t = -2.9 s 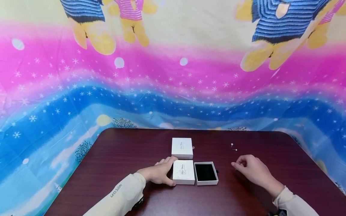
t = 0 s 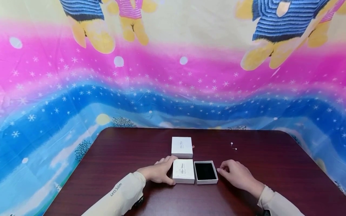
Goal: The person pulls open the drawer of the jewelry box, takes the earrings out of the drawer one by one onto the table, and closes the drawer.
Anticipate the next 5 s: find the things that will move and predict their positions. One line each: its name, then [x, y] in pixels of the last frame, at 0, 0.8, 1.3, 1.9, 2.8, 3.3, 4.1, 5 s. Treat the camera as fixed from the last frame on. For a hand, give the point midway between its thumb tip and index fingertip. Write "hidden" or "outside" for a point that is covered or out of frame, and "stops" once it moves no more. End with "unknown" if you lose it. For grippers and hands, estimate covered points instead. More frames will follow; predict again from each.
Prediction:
right hand: [220, 172] [219, 173] [219, 173] [217, 174] [215, 174] [215, 174] [214, 173] [211, 173]

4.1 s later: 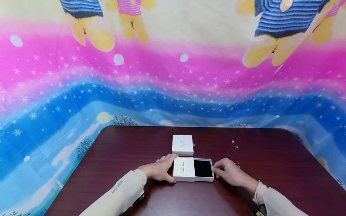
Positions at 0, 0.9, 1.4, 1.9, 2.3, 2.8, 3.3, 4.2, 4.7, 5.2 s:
right hand: [215, 172] [212, 172] [211, 172] [211, 172] [211, 172] [210, 172] stops

